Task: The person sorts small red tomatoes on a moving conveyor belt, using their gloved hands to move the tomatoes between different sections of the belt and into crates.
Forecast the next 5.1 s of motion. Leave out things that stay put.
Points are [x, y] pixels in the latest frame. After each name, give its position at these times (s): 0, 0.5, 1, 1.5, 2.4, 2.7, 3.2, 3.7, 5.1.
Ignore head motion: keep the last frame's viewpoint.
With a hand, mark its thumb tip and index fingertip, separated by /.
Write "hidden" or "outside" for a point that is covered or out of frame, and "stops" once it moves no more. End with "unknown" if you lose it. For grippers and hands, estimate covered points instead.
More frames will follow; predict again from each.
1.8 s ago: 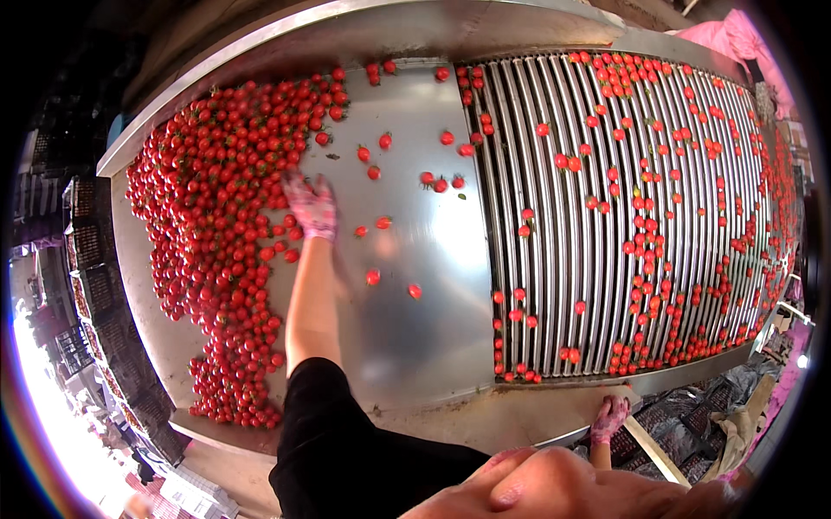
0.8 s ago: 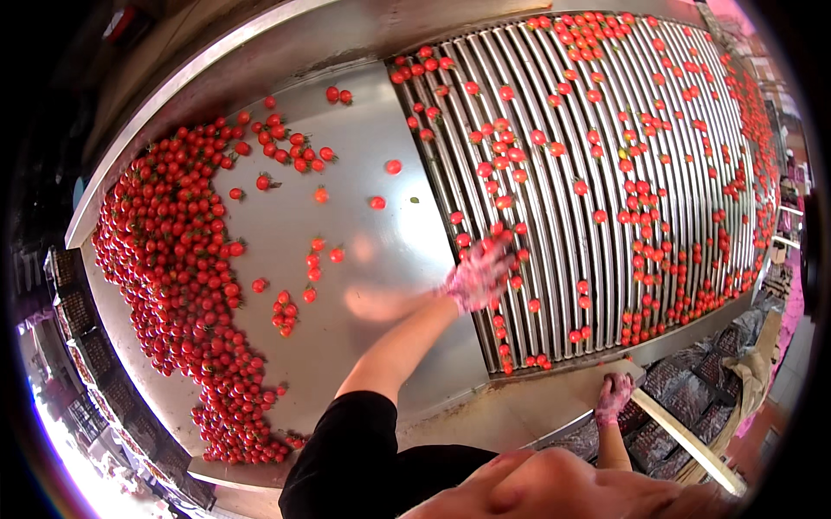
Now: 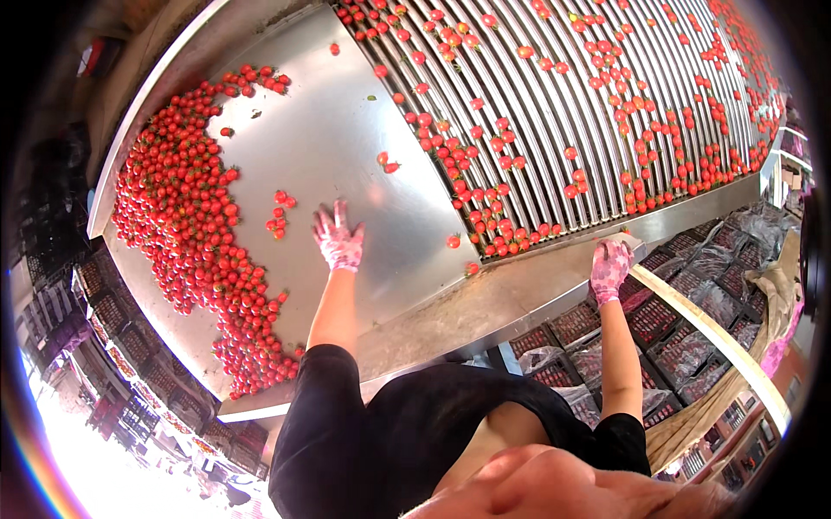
left hand: [361, 225]/[338, 200] [350, 242]/[311, 224] [355, 246]/[316, 228] [356, 255]/[317, 238] [357, 257]/[318, 243] [357, 254]/[317, 238] [354, 253]/[317, 239] [351, 251]/[315, 236] [339, 233]/[332, 231]
right hand: [600, 247]/[601, 245] [554, 244]/[559, 241] [470, 187]/[454, 168] [488, 24]/[491, 1] [404, 44]/[402, 34] [450, 36]/[450, 34] [452, 131]/[451, 131] [509, 119]/[511, 108] [524, 306]/[521, 306]

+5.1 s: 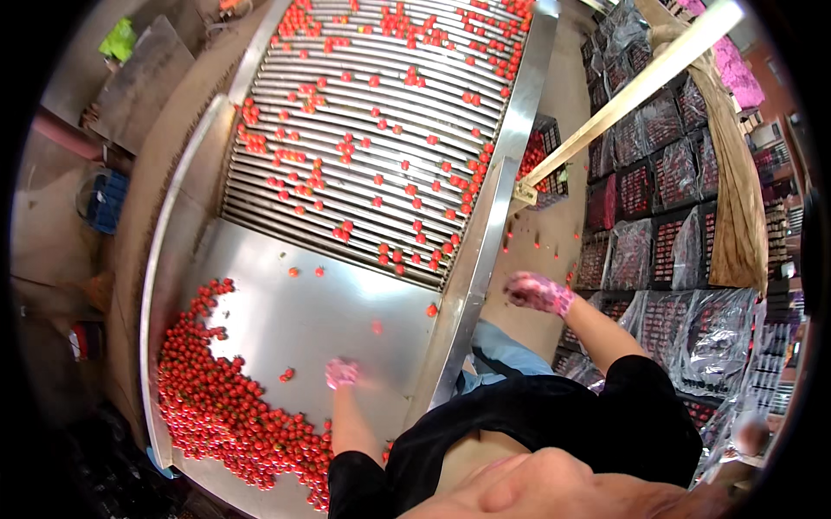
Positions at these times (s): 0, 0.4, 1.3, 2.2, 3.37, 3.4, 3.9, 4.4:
small tomato with green stem: [514, 291] [566, 182] hidden hidden hidden hidden hidden hidden
bunch of small red tomatoes: hidden hidden [194, 348] [221, 305] [295, 231] [295, 231] [297, 232] [281, 202]
left hand: [345, 359]/[340, 362] [389, 386]/[384, 391] [377, 407]/[373, 409] [195, 331]/[196, 321] [329, 326]/[308, 322] [326, 327]/[305, 324] [321, 330]/[301, 331] [326, 326]/[306, 326]
right hand: [510, 285]/[509, 288] [560, 191]/[557, 191] [451, 255]/[456, 253] [494, 266]/[489, 261] [474, 279]/[466, 273] [467, 274]/[459, 268] [307, 231]/[292, 220] [285, 183]/[274, 175]

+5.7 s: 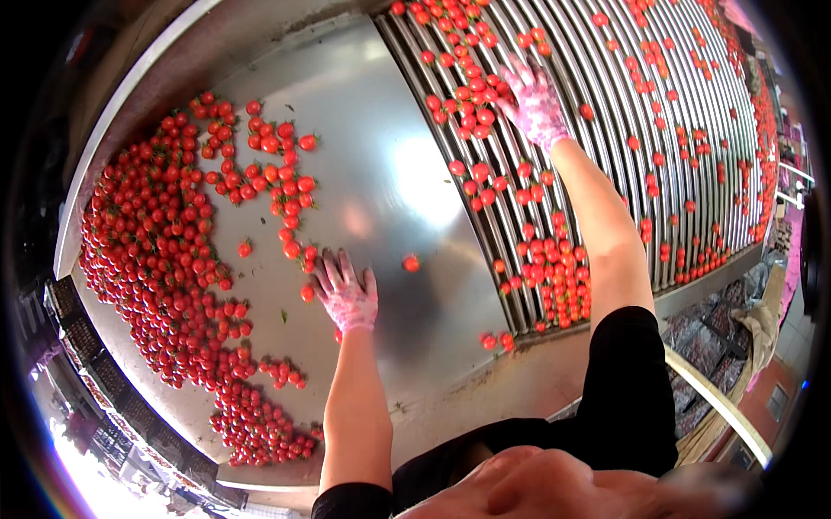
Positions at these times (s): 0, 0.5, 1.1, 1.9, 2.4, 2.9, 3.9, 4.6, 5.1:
small red tomato: hidden hidden hidden hidden hidden [600, 267] [649, 202] [724, 297] hidden
bunch of small red tomatoes: [475, 104] [459, 60] hidden hidden hidden hidden hidden hidden hidden
left hand: [366, 270]/[340, 251] [370, 277]/[343, 255] [359, 263]/[335, 244] [555, 266]/[571, 246] [584, 283]/[582, 268] [603, 273]/[596, 266] [651, 214]/[659, 201] [724, 314]/[725, 290] [594, 207]/[596, 176]
right hand: [501, 98]/[500, 69] [430, 72]/[432, 41] [573, 262]/[596, 244] [603, 338]/[607, 335] [599, 340]/[603, 337] [600, 341]/[602, 341] [600, 343]/[604, 342] [595, 342]/[602, 330] [605, 343]/[609, 341]

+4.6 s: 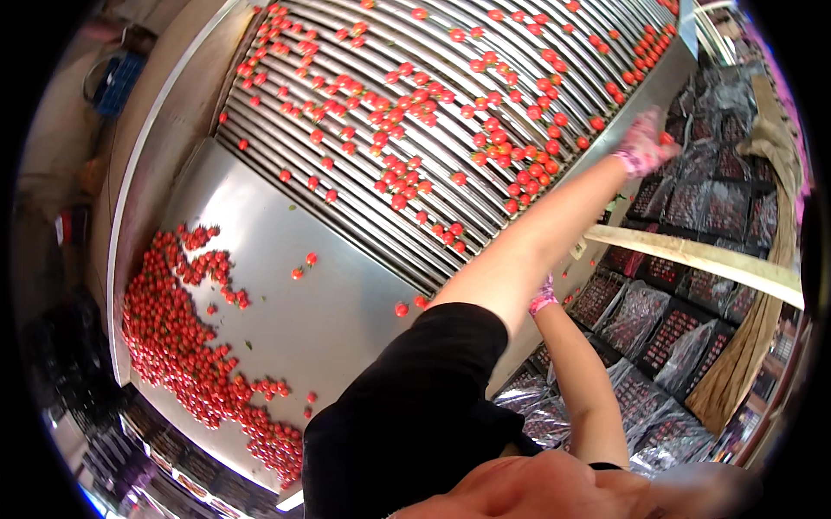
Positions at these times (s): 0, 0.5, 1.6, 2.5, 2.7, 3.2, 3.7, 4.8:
left hand: [677, 157]/[664, 132] [449, 144]/[436, 118] [343, 325]/[305, 318] [342, 333]/[306, 329] stops
right hand: [510, 263]/[517, 248] [527, 260]/[531, 256] [533, 250]/[538, 251] [444, 53]/[455, 25] [384, 89]/[394, 62] [397, 190]/[385, 177] [401, 196]/[396, 173] [378, 181]/[370, 161]

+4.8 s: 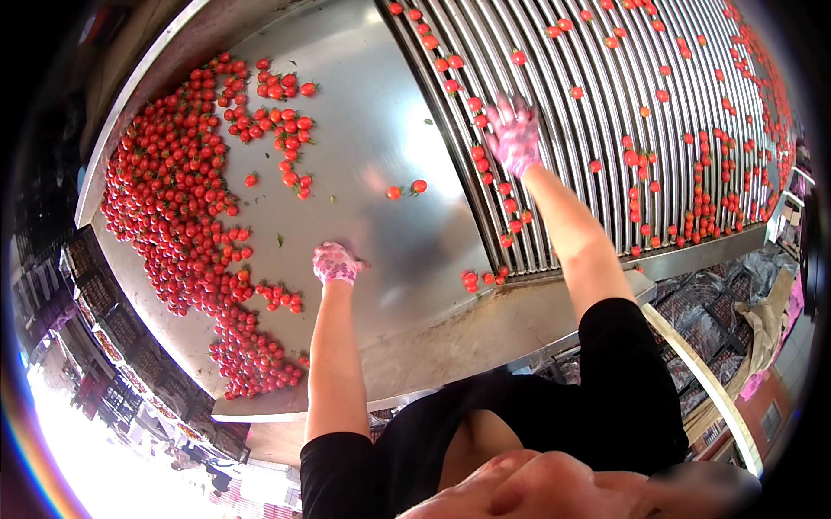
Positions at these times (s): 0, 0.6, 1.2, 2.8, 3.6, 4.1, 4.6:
bunch of small red tomatoes: [279, 126] [279, 126] [279, 126] [279, 126] [280, 134] [506, 226] [553, 242]
left hand: [368, 267]/[325, 250] [363, 262]/[325, 244] [362, 256]/[346, 236] [366, 34]/[364, 26] [276, 136]/[243, 126] [502, 265]/[519, 232] [333, 195]/[306, 185]
right hand: [493, 131]/[495, 105] [638, 197]/[664, 188] [553, 291]/[559, 286] [571, 305]/[571, 304] [567, 300]/[568, 297] [563, 302]/[566, 298] [543, 218]/[545, 207]

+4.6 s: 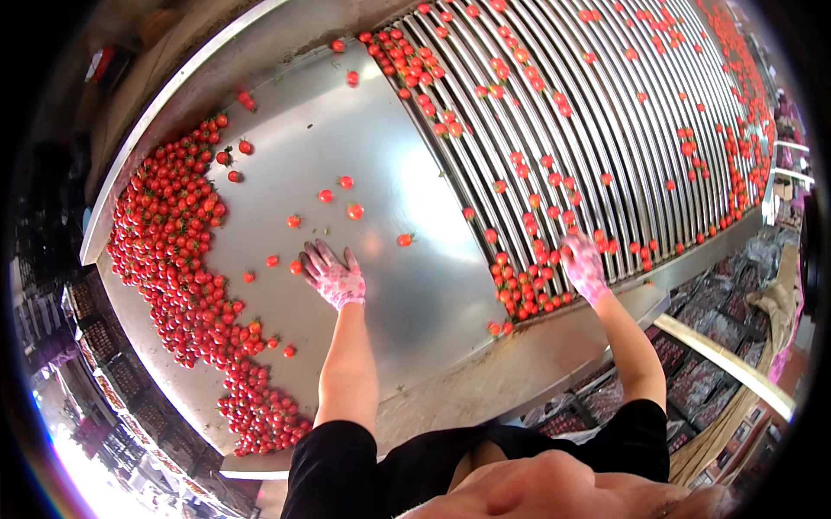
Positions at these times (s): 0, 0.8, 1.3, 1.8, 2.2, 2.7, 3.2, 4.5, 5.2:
bunch of small red tomatoes: [530, 279] [530, 279] [530, 279] [530, 279] [530, 279] [530, 279] [530, 279] [530, 279] [612, 264]
left hand: [347, 252]/[318, 242] [353, 258]/[322, 248] [346, 259]/[316, 247] [346, 253]/[318, 244] [339, 248]/[311, 239] [332, 294]/[309, 267] [293, 387]/[256, 383] [303, 268]/[275, 259] [582, 298]/[602, 300]
right hand: [565, 253]/[565, 241] [422, 92]/[415, 72] [465, 126]/[458, 105] [510, 249]/[500, 232] [510, 238]/[526, 212] [609, 234]/[619, 207] [543, 312]/[544, 293] [599, 323]/[601, 319] [600, 338]/[604, 333]

